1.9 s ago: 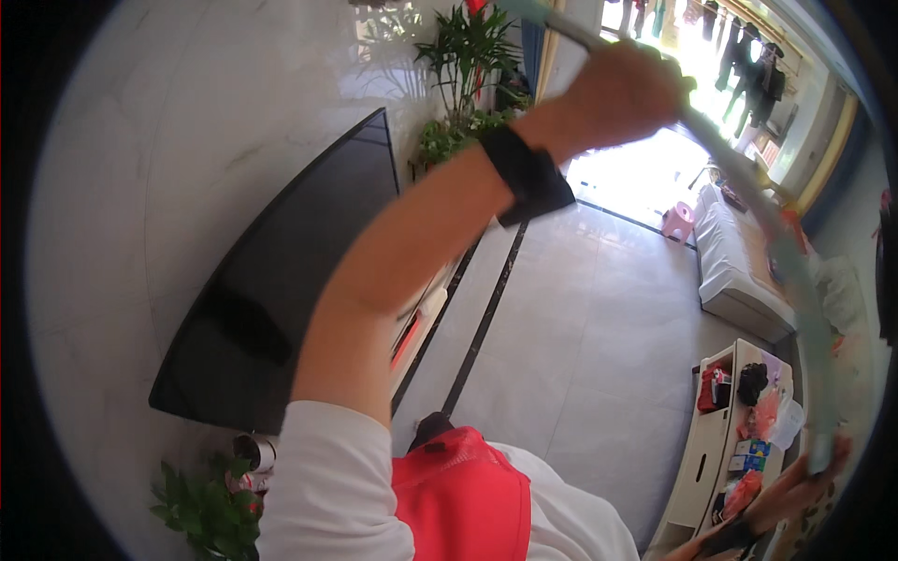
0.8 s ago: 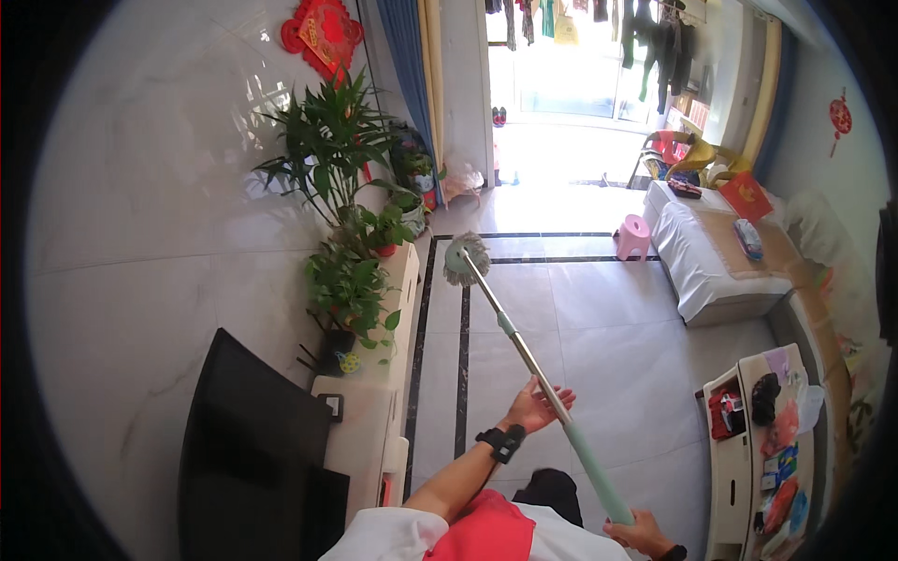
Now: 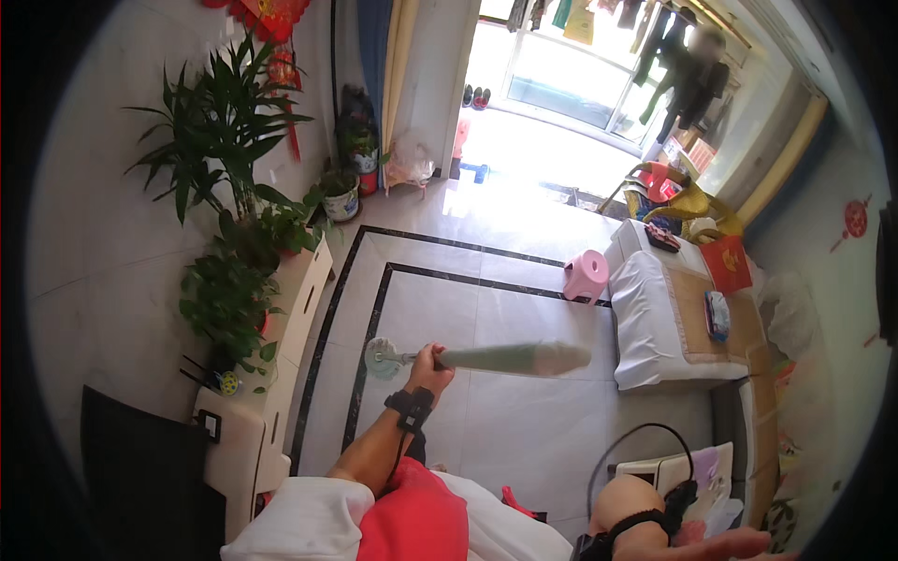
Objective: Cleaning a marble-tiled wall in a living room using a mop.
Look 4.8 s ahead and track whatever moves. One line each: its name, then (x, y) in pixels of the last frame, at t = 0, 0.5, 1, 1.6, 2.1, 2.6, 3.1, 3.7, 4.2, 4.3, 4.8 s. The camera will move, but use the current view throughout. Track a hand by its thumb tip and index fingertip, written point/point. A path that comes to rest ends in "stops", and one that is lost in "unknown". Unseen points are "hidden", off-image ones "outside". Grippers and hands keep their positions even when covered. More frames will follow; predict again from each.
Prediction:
mop with steel and mint-green handle: (418, 359) (420, 269) (435, 201) (366, 121) (230, 102) (193, 97) outside (195, 18) (198, 94) (202, 87) (232, 12)
left hand: (437, 342)/(434, 346) (433, 248)/(438, 248) (478, 214)/(483, 216) (454, 131)/(453, 136) (333, 115)/(328, 122) (274, 122)/(272, 131) (214, 29)/(207, 38) (227, 70)/(221, 78) (264, 132)/(258, 138) (265, 126)/(257, 132) (259, 55)/(250, 70)

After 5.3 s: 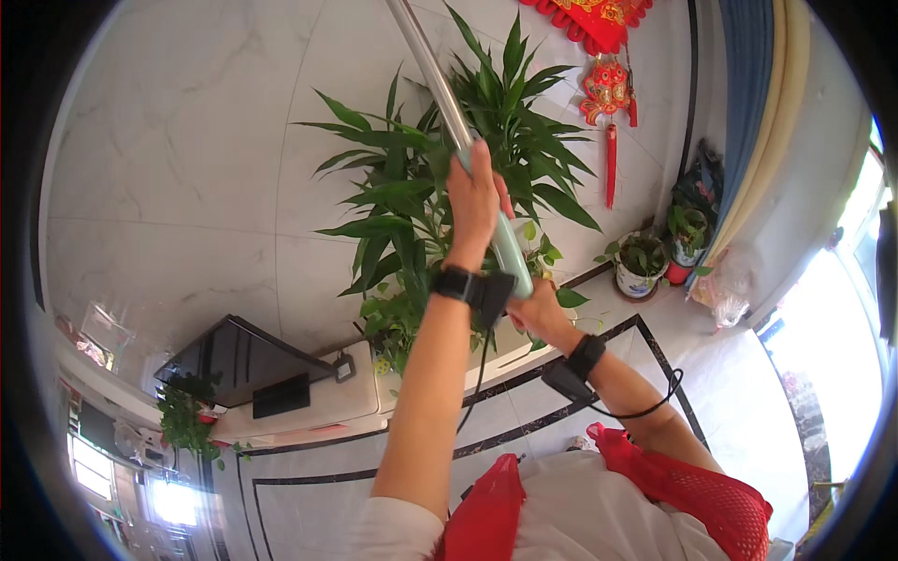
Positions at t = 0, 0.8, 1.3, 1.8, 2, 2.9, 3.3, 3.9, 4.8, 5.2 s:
mop with steel and mint-green handle: (413, 31) (450, 140) (422, 23) (394, 70) (404, 151) (287, 113) (365, 234) (232, 127) (374, 268) (400, 305)
left hand: (483, 143)/(490, 159) (525, 300)/(524, 309) (490, 119)/(496, 141) (500, 232)/(506, 244) (513, 297)/(515, 305) (350, 197)/(372, 209) (458, 366)/(462, 369) (327, 241)/(352, 248) (441, 400)/(449, 407) (466, 431)/(471, 438)
right hand: (501, 296)/(510, 302) (524, 393)/(531, 397) (507, 282)/(519, 292) (522, 349)/(529, 351) (534, 392)/(542, 394) (418, 334)/(431, 335) (490, 441)/(500, 443) (398, 351)/(415, 353) (473, 465)/(483, 466) (487, 494)/(497, 494)

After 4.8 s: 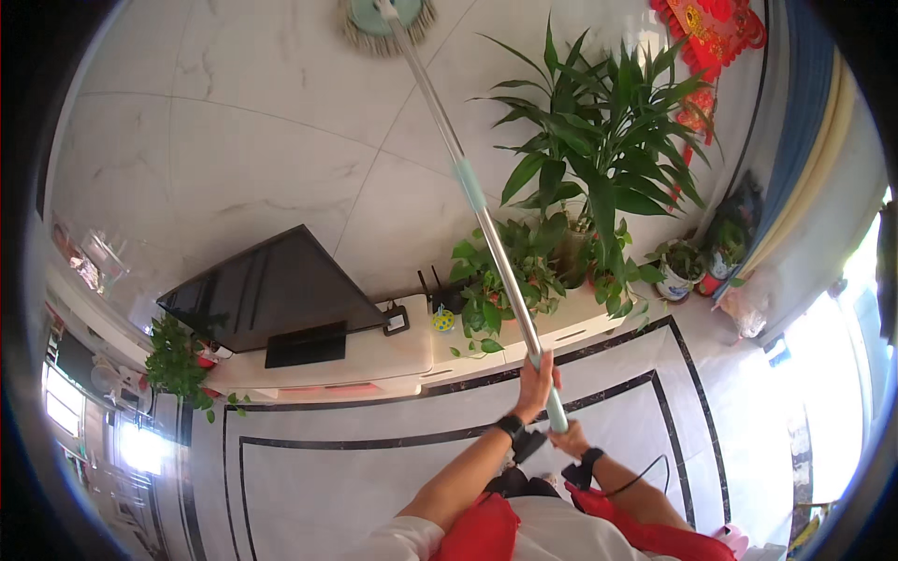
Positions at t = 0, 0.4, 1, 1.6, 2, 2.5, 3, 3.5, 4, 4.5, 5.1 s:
mop with steel and mint-green handle: (480, 209) (497, 254) outside (390, 110) (457, 251) (413, 204) (278, 66) (337, 156) (413, 281) (340, 197) (205, 149)
left hand: (548, 351)/(549, 361) (562, 388)/(561, 397) (439, 138)/(449, 164) (485, 267)/(493, 290) (531, 380)/(534, 391) (495, 341)/(499, 360) (346, 166)/(360, 187) (414, 303)/(421, 323) (484, 403)/(492, 421) (398, 351)/(407, 370) (233, 176)/(256, 195)
right hand: (542, 433)/(549, 435) (551, 465)/(558, 466) (458, 297)/(476, 310) (501, 374)/(509, 378) (532, 456)/(541, 456) (503, 427)/(513, 430) (381, 300)/(395, 307) (438, 401)/(450, 405) (496, 476)/(507, 477) (422, 435)/(433, 438) (275, 309)/(290, 321)

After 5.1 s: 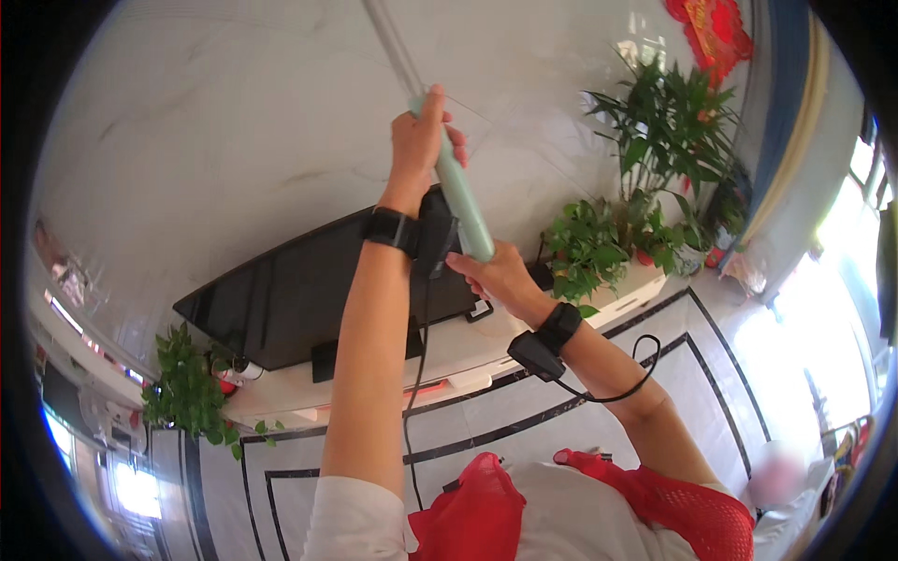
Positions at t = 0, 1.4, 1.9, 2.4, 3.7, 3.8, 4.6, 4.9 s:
mop with steel and mint-green handle: (393, 49) (342, 146) (302, 125) (242, 52) (271, 123) (253, 112) (156, 90) (206, 118)
left hand: (439, 88)/(445, 121) (467, 306)/(464, 315) (353, 142)/(352, 148) (348, 201)/(346, 210) (366, 289)/(362, 295) (352, 277)/(350, 283) (231, 247)/(267, 246) (287, 321)/(313, 324)
right hand: (450, 260)/(466, 275) (472, 411)/(482, 412) (367, 289)/(387, 297) (361, 335)/(379, 346) (382, 392)/(396, 403) (369, 385)/(384, 397) (281, 329)/(285, 350) (325, 380)/(327, 389)

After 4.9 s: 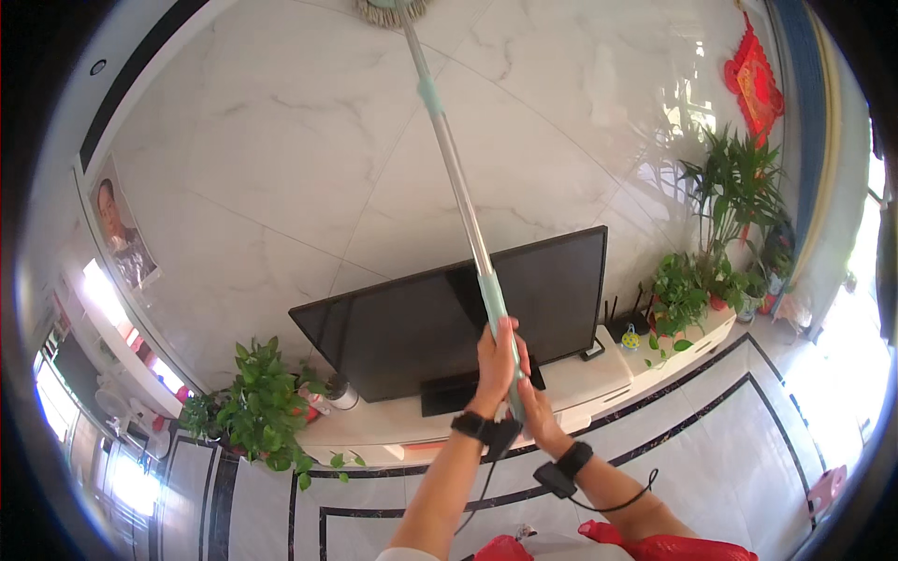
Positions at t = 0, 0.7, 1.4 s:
mop with steel and mint-green handle: (438, 116) (481, 294) (362, 72)
left hand: (505, 318)/(517, 327) (541, 447)/(548, 456) (449, 236)/(468, 261)
right hand: (528, 378)/(508, 396) (557, 477)/(551, 460) (477, 303)/(466, 340)

